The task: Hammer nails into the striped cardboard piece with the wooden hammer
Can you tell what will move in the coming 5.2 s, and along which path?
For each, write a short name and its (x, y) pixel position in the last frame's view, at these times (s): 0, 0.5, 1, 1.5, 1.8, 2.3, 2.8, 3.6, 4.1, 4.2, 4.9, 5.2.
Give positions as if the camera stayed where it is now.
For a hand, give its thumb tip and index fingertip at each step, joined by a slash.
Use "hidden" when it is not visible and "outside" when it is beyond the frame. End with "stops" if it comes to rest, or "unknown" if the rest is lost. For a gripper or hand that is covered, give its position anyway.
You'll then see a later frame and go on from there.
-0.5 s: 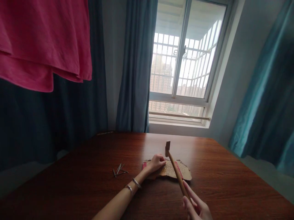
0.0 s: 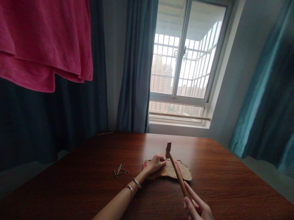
wooden-handled hammer: (178, 174) (197, 174) (201, 176) (200, 177) (200, 177) (203, 183) stops
metal nail: (124, 171) (124, 171) (124, 171) (124, 171) (124, 171) (124, 171) (124, 171) hidden hidden hidden (135, 165) (142, 159)
left hand: (165, 162)/(165, 163) (168, 163)/(165, 149) (159, 181)/(158, 155) (157, 182)/(157, 157) (156, 179)/(156, 156) (156, 179)/(156, 156) (155, 180)/(155, 157) (127, 166)/(127, 168) (127, 171)/(128, 173) (126, 172)/(128, 174) (130, 168)/(132, 169) (142, 163)/(142, 165)
right hand: (186, 195)/(185, 183) (204, 193)/(205, 184) (211, 196)/(208, 185) (210, 199)/(207, 192) (208, 199)/(206, 195) (199, 190)/(198, 184) (174, 171)/(171, 169) (174, 172)/(170, 169) (174, 172)/(170, 169) (174, 172)/(170, 168) (174, 172)/(169, 168) (171, 170)/(167, 167)

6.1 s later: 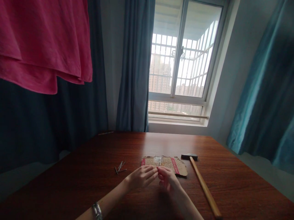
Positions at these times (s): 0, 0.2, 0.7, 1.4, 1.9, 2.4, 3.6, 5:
wooden-handled hammer: (200, 178) (200, 178) (200, 178) (200, 178) (200, 178) (200, 178) (198, 174) (181, 165)
metal nail: (158, 168) (166, 161) (165, 155) (165, 156) stops
left hand: (154, 178)/(161, 176) (154, 168)/(159, 160) (160, 157)/(160, 145) (165, 156)/(164, 146) (165, 157)/(166, 154) (165, 156)/(165, 156) stops
right hand: (160, 167)/(158, 169) (166, 159)/(166, 160) (165, 154)/(165, 154) (165, 155)/(164, 156) (167, 157)/(164, 156) (167, 158)/(164, 158) (206, 192)/(207, 192) (188, 179)/(185, 172)

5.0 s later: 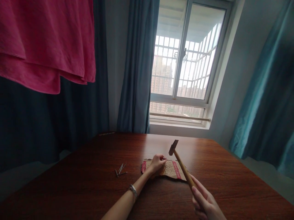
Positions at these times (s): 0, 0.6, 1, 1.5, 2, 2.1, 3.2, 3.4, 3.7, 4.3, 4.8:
wooden-handled hammer: (184, 170) (181, 173) (180, 172) (181, 172) (178, 171) (180, 168) (180, 171) (178, 171) (179, 168) (177, 172) (181, 175)
right hand: (193, 186)/(189, 177) (191, 188)/(185, 178) (189, 187)/(184, 177) (189, 188)/(185, 177) (188, 190)/(184, 178) (188, 188)/(184, 177) (188, 190)/(185, 180) (186, 190)/(183, 179) (187, 188)/(184, 178) (187, 190)/(184, 180) (189, 191)/(186, 182)

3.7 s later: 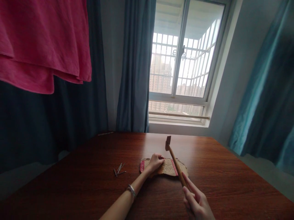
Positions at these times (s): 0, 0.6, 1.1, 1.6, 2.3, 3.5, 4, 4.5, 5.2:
wooden-handled hammer: (177, 167) (176, 171) (179, 173) (180, 171) (178, 170) (175, 171) stops

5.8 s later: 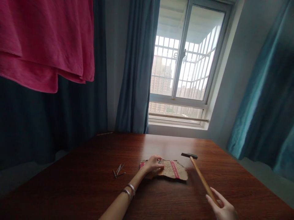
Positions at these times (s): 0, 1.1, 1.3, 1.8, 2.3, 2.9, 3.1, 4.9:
wooden-handled hammer: (201, 177) (201, 179) (201, 179) (203, 183) stops
metal nail: (121, 174) (121, 174) (121, 174) (121, 174) (121, 174) (121, 174) (121, 174) (161, 164)
left hand: (164, 167)/(162, 163) (163, 177)/(163, 161) (163, 176)/(163, 161) (163, 176)/(163, 161) (162, 177)/(163, 160) (152, 158)/(150, 159) (133, 166)/(133, 167) (160, 171)/(161, 171)
right hand: (209, 195)/(211, 190) (210, 199)/(211, 195) (210, 201)/(211, 195) (179, 167)/(176, 167) (171, 164)/(169, 165) (169, 163)/(170, 164) (168, 164)/(169, 164) (162, 162)/(162, 169)

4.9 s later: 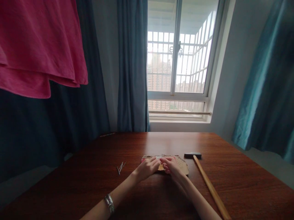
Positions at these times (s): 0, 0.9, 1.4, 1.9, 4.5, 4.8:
wooden-handled hammer: (205, 177) (205, 177) (205, 177) (205, 177) hidden (204, 169)
metal nail: (160, 159) (164, 157) stops
left hand: (159, 166)/(160, 166) (158, 166)/(162, 161) (159, 154)/(161, 145) (162, 157)/(164, 147) (164, 157)/(166, 156) (164, 157)/(166, 156)
right hand: (161, 158)/(162, 164) (165, 157)/(164, 159) (167, 154)/(166, 154) (166, 155)/(166, 155) unknown

